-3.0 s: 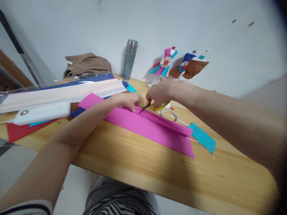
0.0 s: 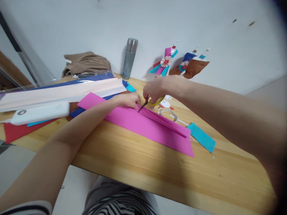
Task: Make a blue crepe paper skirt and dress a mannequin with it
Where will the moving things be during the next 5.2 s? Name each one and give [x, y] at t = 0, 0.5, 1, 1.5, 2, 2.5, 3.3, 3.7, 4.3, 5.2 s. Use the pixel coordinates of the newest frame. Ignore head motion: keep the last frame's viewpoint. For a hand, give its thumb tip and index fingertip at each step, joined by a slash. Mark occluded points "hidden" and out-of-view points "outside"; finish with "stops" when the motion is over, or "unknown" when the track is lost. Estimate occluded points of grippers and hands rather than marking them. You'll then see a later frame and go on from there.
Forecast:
yellow and red handled scissors: [148, 102] [148, 102] [146, 102] [146, 102] [147, 103] [148, 102] [153, 118] [150, 117] [146, 115] [143, 114]
left hand: [136, 108]/[134, 108] [135, 108]/[134, 107] [133, 111]/[137, 110] [134, 110]/[140, 110] [134, 110]/[140, 110] [132, 111]/[135, 111] [134, 108]/[134, 109] [135, 108]/[134, 107] stops
right hand: [143, 106]/[148, 99] [142, 101]/[150, 99] [143, 105]/[149, 100] [138, 95]/[145, 93] [147, 100]/[147, 96] [153, 102]/[148, 100] [151, 123]/[154, 118] unknown

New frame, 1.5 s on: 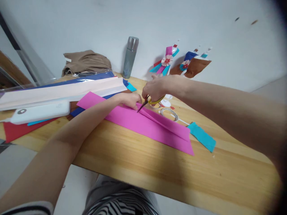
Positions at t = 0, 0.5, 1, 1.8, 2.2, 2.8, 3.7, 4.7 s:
yellow and red handled scissors: [147, 102] [147, 102] [148, 101] [154, 117] [151, 116] [147, 114] [144, 113] [141, 112]
left hand: [135, 109]/[140, 109] [135, 109]/[141, 109] [133, 110]/[135, 110] [134, 108]/[135, 108] [136, 107]/[135, 106] stops
right hand: [139, 94]/[146, 92] [147, 100]/[148, 95] [154, 101]/[149, 99] [152, 122]/[154, 117] unknown

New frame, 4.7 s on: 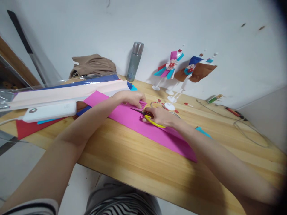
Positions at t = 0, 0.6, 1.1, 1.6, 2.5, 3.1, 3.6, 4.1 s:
yellow and red handled scissors: [145, 114] [145, 114] [143, 113] [142, 113] [151, 113] [173, 113] [175, 120] hidden
long pink crepe paper sheet: [140, 124] [140, 124] [140, 125] [140, 125] [140, 125] [143, 126] [144, 131] [142, 130]
blue crepe paper sheet: [83, 111] [83, 111] [83, 111] [83, 111] [83, 111] [83, 111] [83, 111] [118, 94]
right hand: [141, 119]/[146, 118] [140, 118]/[144, 115] [139, 116]/[144, 115] [139, 116]/[142, 113] [152, 116]/[150, 113] [168, 117]/[169, 115] [171, 124]/[170, 122] unknown

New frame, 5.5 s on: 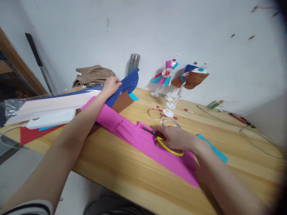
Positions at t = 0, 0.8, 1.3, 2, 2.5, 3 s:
blue crepe paper sheet: [119, 90] [147, 44] [152, 88] [150, 111] [146, 113] [143, 111]
left hand: [120, 83]/[120, 86] [130, 46]/[123, 58] [143, 81]/[137, 86] [144, 117]/[149, 109] [140, 103]/[141, 104] [141, 101]/[140, 100]
right hand: [158, 139]/[156, 138] [163, 145]/[159, 139] [166, 134]/[155, 118] [170, 113]/[168, 112] [174, 115]/[172, 116] [168, 125]/[169, 126]

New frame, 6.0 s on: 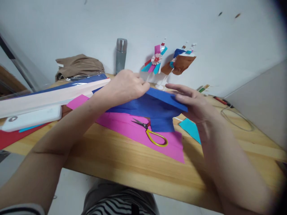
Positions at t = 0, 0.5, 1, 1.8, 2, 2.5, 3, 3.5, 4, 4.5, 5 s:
blue crepe paper sheet: [139, 106] [132, 137] [132, 136] [131, 130] [132, 130] [131, 128] [131, 125] [130, 125] [130, 125] [129, 127] [126, 129]
left hand: [142, 88]/[141, 94] [131, 119]/[132, 114] [139, 118]/[141, 115] [151, 110]/[155, 108] [151, 112]/[157, 104] [149, 111]/[155, 105] unknown
right hand: [173, 95]/[165, 88] [168, 132]/[167, 135] [160, 115]/[162, 117] [164, 112]/[164, 113] [164, 109]/[167, 109] [163, 103]/[167, 106] [167, 103]/[173, 108] [166, 110]/[166, 110] [163, 105]/[159, 106] [156, 112]/[153, 100] [161, 123]/[165, 124]

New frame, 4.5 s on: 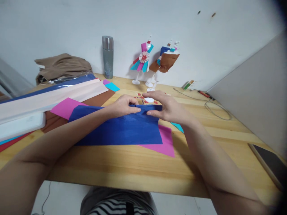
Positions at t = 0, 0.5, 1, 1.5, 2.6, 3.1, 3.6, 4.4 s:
yellow and red handled scissors: hidden hidden [137, 124] [137, 124] [137, 124] [137, 124] [137, 127] [144, 106]
blue crepe paper sheet: [120, 128] [117, 131] [117, 137] [118, 137] [115, 137] [115, 125] [104, 106] [104, 108]
left hand: [140, 110]/[135, 113] [126, 121]/[125, 121] [119, 132]/[116, 129] [129, 130]/[127, 126] [126, 133]/[127, 128] [133, 120]/[132, 120] [122, 95]/[121, 93] [120, 94]/[120, 93]
right hand: [145, 112]/[142, 100] [151, 122]/[155, 122] [150, 135]/[153, 136] [150, 132]/[151, 135] [150, 133]/[147, 128] [147, 105]/[151, 107] [149, 132]/[143, 127] [145, 116]/[147, 112]

